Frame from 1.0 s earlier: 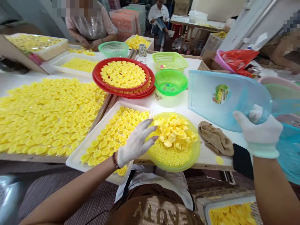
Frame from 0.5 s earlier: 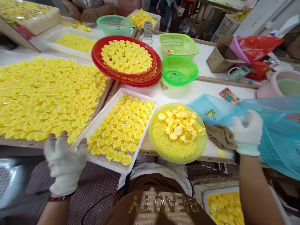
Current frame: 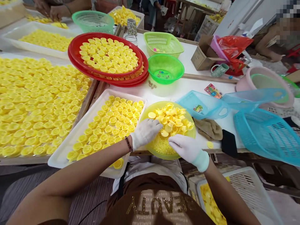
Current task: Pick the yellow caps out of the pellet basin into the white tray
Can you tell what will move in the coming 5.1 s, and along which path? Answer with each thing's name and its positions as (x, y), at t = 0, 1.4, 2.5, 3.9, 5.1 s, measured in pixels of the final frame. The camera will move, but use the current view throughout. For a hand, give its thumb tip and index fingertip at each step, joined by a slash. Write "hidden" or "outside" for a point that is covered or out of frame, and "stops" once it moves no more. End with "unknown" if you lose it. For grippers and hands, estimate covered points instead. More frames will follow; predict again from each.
left hand: (158, 130)/(159, 131) (161, 139)/(162, 133) (162, 141)/(162, 135) (146, 143)/(148, 138) (165, 143)/(165, 140)
right hand: (170, 143)/(169, 145) (174, 134)/(171, 134) (174, 135)/(169, 135) (173, 135)/(172, 135) (170, 144)/(169, 143)

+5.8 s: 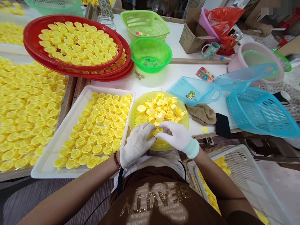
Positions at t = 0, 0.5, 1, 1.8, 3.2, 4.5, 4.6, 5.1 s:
yellow plastic cap: (157, 132) (155, 131) (155, 131) (136, 126) hidden hidden hidden hidden
left hand: (155, 135)/(155, 131) (155, 134)/(156, 130) (153, 135)/(156, 130) (136, 132)/(137, 123) (113, 148)/(111, 141) (152, 133)/(153, 128) (152, 133)/(153, 128) (153, 133)/(154, 130)
right hand: (158, 134)/(159, 130) (159, 132)/(158, 129) (157, 131)/(158, 129) (164, 128)/(163, 129) (161, 120)/(162, 114) (161, 129)/(157, 128) (165, 127)/(162, 128) (161, 129)/(159, 130)

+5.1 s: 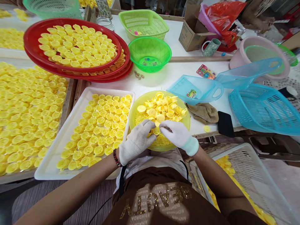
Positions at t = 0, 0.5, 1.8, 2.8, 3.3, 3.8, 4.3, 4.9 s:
yellow plastic cap: (156, 131) (133, 138) hidden hidden hidden hidden hidden hidden
yellow plastic cap: hidden hidden hidden hidden hidden (144, 129) (147, 127) (153, 128)
left hand: (153, 133)/(154, 130) (133, 143)/(134, 135) (102, 161)/(103, 164) (107, 154)/(104, 161) (139, 124)/(140, 124) (145, 127)/(140, 129) (145, 130)/(146, 127) (153, 131)/(152, 125)
right hand: (161, 129)/(159, 130) (165, 133)/(162, 130) (160, 134)/(158, 131) (161, 134)/(159, 131) (167, 131)/(166, 132) (166, 135)/(167, 133) (160, 134)/(157, 132) (164, 128)/(160, 127)

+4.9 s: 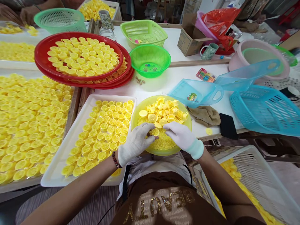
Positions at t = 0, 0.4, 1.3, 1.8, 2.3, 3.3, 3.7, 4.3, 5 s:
yellow plastic cap: (155, 132) (155, 133) (121, 103) (120, 102) (118, 103) hidden hidden hidden hidden
yellow plastic cap: hidden hidden hidden hidden hidden hidden (147, 124) (154, 131) (155, 133)
left hand: (155, 135)/(154, 129) (154, 136)/(155, 132) (120, 106)/(121, 101) (120, 105)/(119, 102) (119, 106)/(118, 102) (149, 124)/(143, 130) (147, 128)/(145, 122) (152, 135)/(153, 131) (155, 136)/(155, 133)
right hand: (166, 132)/(162, 131) (158, 131)/(157, 132) (164, 136)/(161, 134) (164, 136)/(161, 135) (164, 136)/(161, 135) (164, 136)/(162, 137) (160, 143)/(163, 137) (158, 133)/(154, 129) (160, 131)/(156, 130)

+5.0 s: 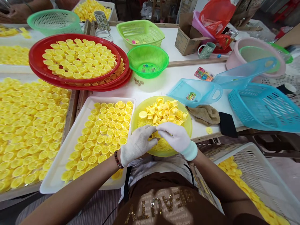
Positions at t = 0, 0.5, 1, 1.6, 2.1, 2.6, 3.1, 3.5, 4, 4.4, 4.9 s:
yellow plastic cap: (156, 134) (134, 120) (118, 111) hidden hidden hidden hidden hidden hidden hidden hidden
yellow plastic cap: hidden hidden hidden hidden hidden (156, 125) (157, 127) (156, 130) (157, 132) (115, 117) (114, 117)
left hand: (156, 137)/(155, 134) (135, 123)/(133, 120) (122, 113)/(117, 115) (142, 122)/(147, 120) (154, 128)/(151, 130) (156, 129)/(155, 125) (157, 132)/(155, 125) (156, 135)/(154, 126) (157, 138)/(156, 129) (119, 121)/(115, 116) (116, 118)/(115, 116)
right hand: (161, 132)/(157, 132) (167, 134)/(163, 133) (164, 138)/(162, 137) (162, 144)/(162, 135) (163, 139)/(161, 139) (159, 125)/(155, 125) (169, 128)/(166, 128) (163, 138)/(160, 138) (163, 130)/(160, 130) (165, 138)/(163, 138) (164, 138)/(162, 139)

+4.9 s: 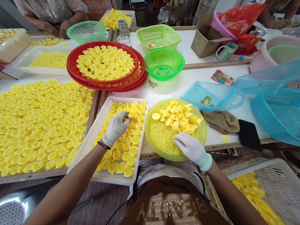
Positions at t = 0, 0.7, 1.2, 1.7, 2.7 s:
left hand: (131, 118)/(129, 115) (171, 130)/(171, 131) (165, 137)/(165, 131) (164, 137)/(167, 131) (169, 138)/(170, 129)
right hand: (176, 141)/(174, 142) (175, 141)/(173, 142) (172, 148)/(174, 139) (174, 136)/(170, 135) (183, 135)/(179, 133)

